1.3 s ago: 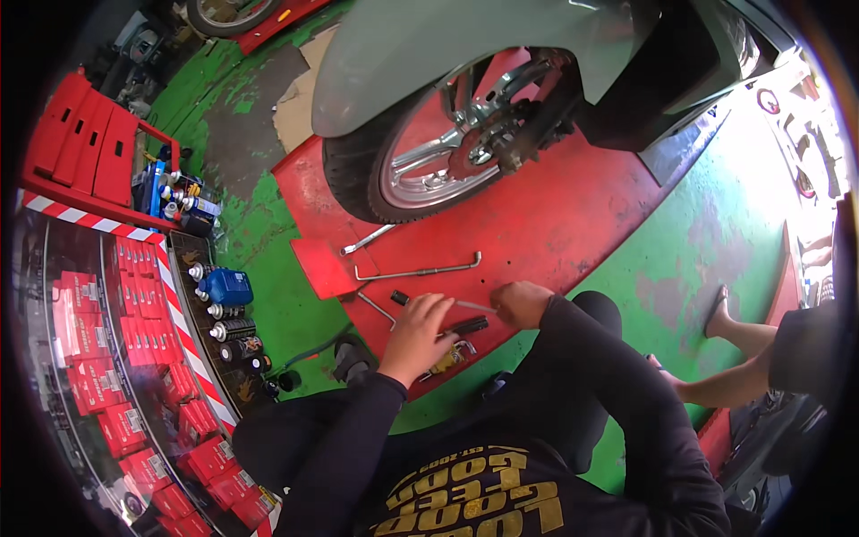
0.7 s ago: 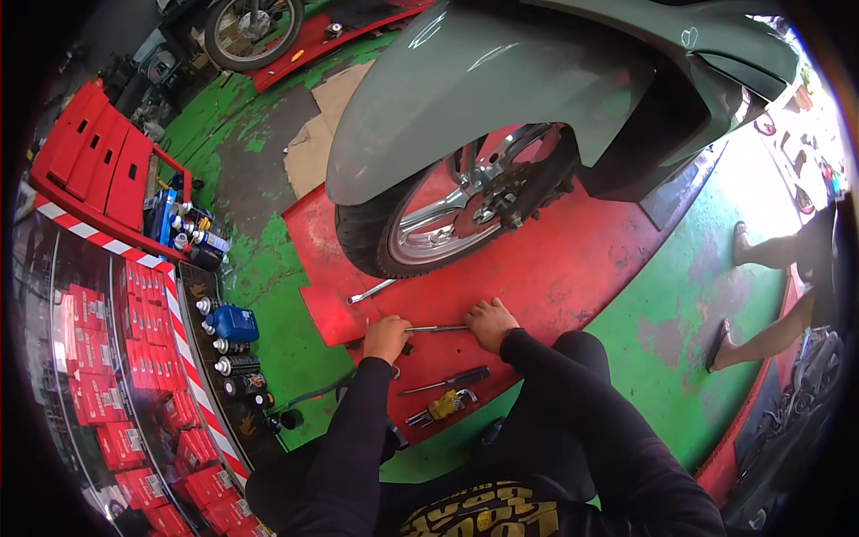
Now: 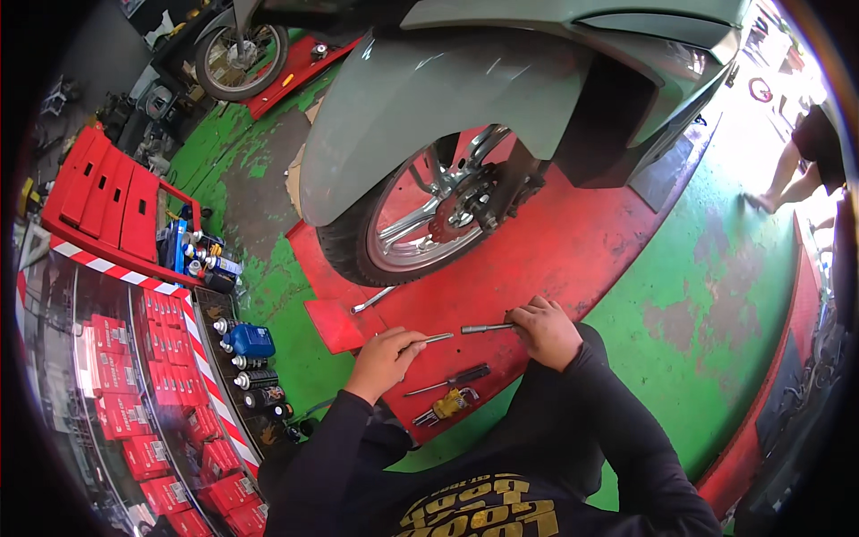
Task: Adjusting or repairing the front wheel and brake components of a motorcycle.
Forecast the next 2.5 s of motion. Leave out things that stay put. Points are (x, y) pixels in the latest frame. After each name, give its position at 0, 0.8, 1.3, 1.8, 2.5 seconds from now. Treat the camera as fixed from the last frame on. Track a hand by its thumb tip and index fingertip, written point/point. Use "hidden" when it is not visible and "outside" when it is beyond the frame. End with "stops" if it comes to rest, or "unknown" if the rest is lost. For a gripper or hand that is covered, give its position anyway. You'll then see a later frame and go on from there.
L-shaped metal socket wrench: (494, 326) (472, 363) (504, 298) (483, 276) (479, 254)
left hand: (418, 347)/(423, 342) (450, 342)/(462, 323) (471, 351)/(470, 335) (452, 302)/(450, 295) (446, 282)/(442, 266)
right hand: (523, 330)/(513, 320) (466, 369)/(466, 353) (500, 299)/(489, 287) (519, 235)/(503, 243) (507, 226)/(488, 238)

